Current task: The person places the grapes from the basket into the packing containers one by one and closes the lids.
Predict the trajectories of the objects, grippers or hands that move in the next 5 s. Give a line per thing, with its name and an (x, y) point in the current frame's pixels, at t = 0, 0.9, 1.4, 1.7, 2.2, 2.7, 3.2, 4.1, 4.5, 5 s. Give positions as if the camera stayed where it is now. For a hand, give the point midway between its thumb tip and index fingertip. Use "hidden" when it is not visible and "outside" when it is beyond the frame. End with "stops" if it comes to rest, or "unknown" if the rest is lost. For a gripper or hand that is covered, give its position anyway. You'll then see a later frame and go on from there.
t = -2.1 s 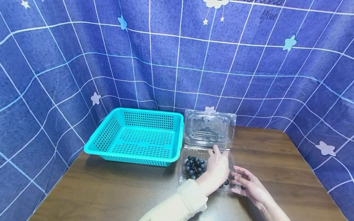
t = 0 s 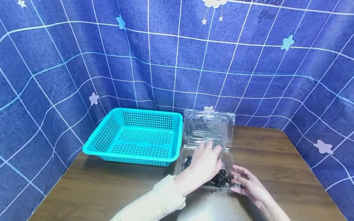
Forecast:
left hand: (216, 155) (195, 161) (184, 172) (178, 174) stops
right hand: (229, 171) (229, 171) (230, 171) (230, 171) (231, 171) (231, 172) (231, 171) (237, 141) (237, 125) (233, 115)

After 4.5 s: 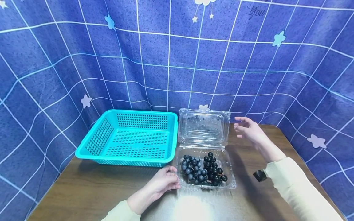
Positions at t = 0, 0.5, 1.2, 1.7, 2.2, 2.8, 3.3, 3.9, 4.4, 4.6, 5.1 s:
left hand: (174, 175) (174, 175) (174, 176) (174, 176) (174, 176) (174, 176) (174, 176) (174, 173) (172, 168) (171, 168) (174, 172)
right hand: (232, 123) (228, 113) (223, 113) (225, 115) (227, 119) (231, 127) (234, 137) (235, 155) (235, 170) (234, 174) (233, 184)

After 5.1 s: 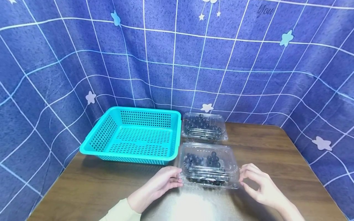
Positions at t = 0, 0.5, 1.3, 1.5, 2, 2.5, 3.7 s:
right hand: (236, 184) (232, 189) (236, 175) (236, 172) (231, 180) (231, 183) (229, 178)

